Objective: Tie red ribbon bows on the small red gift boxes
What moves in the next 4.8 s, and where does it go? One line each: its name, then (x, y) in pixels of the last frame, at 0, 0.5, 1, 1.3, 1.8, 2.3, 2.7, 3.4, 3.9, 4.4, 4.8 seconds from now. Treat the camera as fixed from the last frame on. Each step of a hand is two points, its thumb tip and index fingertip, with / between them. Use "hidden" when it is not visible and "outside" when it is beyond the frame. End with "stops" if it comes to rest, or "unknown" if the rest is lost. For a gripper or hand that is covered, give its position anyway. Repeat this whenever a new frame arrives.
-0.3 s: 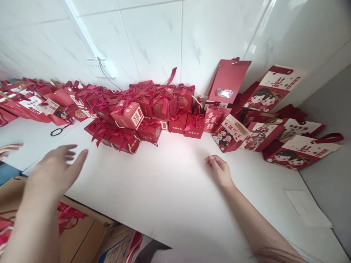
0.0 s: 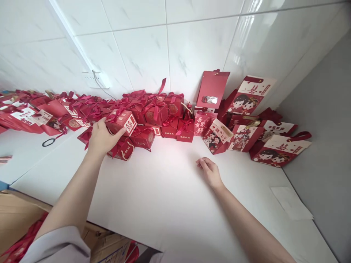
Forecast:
red ribboned gift box with white double-happiness panel: (123, 123) (124, 122) (137, 125) (187, 165) (187, 157) (188, 157) (187, 157) (185, 164) (179, 167) (182, 169) (183, 169)
left hand: (127, 130)/(107, 119) (131, 128)/(108, 117) (124, 118)/(120, 110) (181, 160)/(182, 144) (173, 148)/(175, 141) (185, 158)/(182, 157) (179, 150)/(179, 156) (184, 159)/(177, 164) (173, 147)/(168, 161) (187, 168)/(185, 160) (177, 165)/(186, 154)
right hand: (201, 159)/(197, 164) (200, 159)/(196, 164) (200, 158)/(197, 164) (202, 157)/(199, 160) (209, 156)/(204, 163) (198, 170)/(192, 182) (192, 171)/(192, 181) (202, 170)/(197, 179) (196, 179)/(199, 182) (203, 161)/(198, 166) (200, 171)/(201, 174)

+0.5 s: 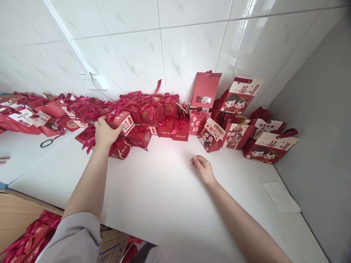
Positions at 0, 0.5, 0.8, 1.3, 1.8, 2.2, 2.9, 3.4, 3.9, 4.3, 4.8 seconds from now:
red ribboned gift box with white double-happiness panel: (121, 123) (133, 125) (181, 163) (182, 155) (183, 156) (181, 155) (179, 162) (173, 165) (176, 166) (177, 166) (183, 161)
left hand: (127, 128)/(105, 118) (119, 119)/(116, 111) (175, 158)/(177, 143) (168, 147)/(171, 141) (179, 157)/(176, 155) (173, 148)/(174, 154) (178, 157)/(171, 162) (167, 146)/(163, 159) (180, 165)/(179, 158) (171, 163)/(180, 152) (173, 157)/(180, 149)
right hand: (194, 157)/(191, 163) (194, 156)/(191, 162) (196, 155)/(193, 158) (202, 154)/(198, 161) (191, 167)/(186, 180) (185, 168)/(185, 178) (195, 167)/(191, 176) (189, 176)/(192, 179) (196, 159)/(192, 164) (194, 168)/(194, 172) (194, 179)/(198, 180)

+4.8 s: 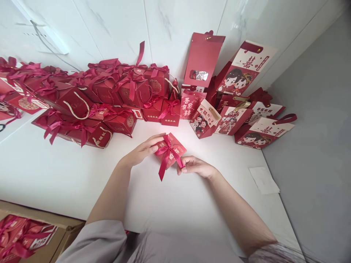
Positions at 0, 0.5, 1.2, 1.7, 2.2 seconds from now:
red ribboned gift box with white double-happiness panel: (170, 151) (170, 153) (165, 156) (164, 156) (161, 157)
left hand: (158, 147)/(167, 138) (158, 145)/(161, 143) (155, 148)/(150, 153) (155, 144)/(152, 157) (153, 137)/(151, 150)
right hand: (182, 171)/(186, 171) (185, 166)/(182, 173) (183, 162)/(183, 169) (186, 154)/(178, 164) (181, 163)/(179, 167)

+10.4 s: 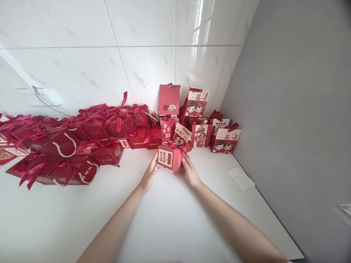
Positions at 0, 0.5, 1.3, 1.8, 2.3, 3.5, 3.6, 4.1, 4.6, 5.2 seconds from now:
left hand: (157, 167)/(158, 153) (163, 161)/(167, 155) (160, 159)/(162, 153) (160, 160)/(163, 154) (157, 160)/(161, 153) (154, 157)/(165, 159) (154, 157)/(164, 159) (153, 156)/(164, 156) (157, 158)/(161, 152) (154, 157)/(163, 154)
right hand: (181, 158)/(177, 155) (185, 155)/(179, 157) (180, 161)/(179, 152) (180, 161)/(178, 153) (177, 169)/(178, 154) (176, 169)/(179, 151) (177, 168)/(179, 151) (174, 168)/(179, 152) (175, 171)/(177, 154) (176, 167)/(177, 151)

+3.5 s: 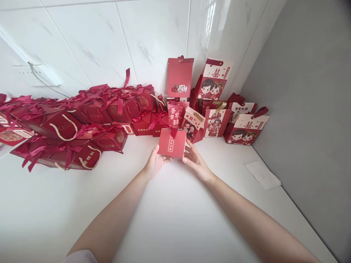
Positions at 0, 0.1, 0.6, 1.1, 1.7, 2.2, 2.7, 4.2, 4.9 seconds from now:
red ribboned gift box with white double-happiness panel: (172, 143) (171, 143) (172, 142) (171, 143) (171, 143) (170, 142) (172, 146) (157, 140) (161, 141)
left hand: (158, 144)/(170, 146) (158, 144)/(170, 147) (157, 142)/(169, 144) (161, 144)/(166, 139) (158, 143)/(169, 141) (157, 142)/(168, 142) (168, 151)/(168, 140) (151, 146)/(172, 147) (151, 144)/(174, 146)
right hand: (184, 158)/(187, 138) (184, 157)/(187, 138) (181, 157)/(188, 139) (183, 160)/(185, 141) (184, 156)/(185, 138) (182, 156)/(185, 140) (186, 156)/(185, 143) (177, 165)/(175, 166) (177, 164)/(174, 167)

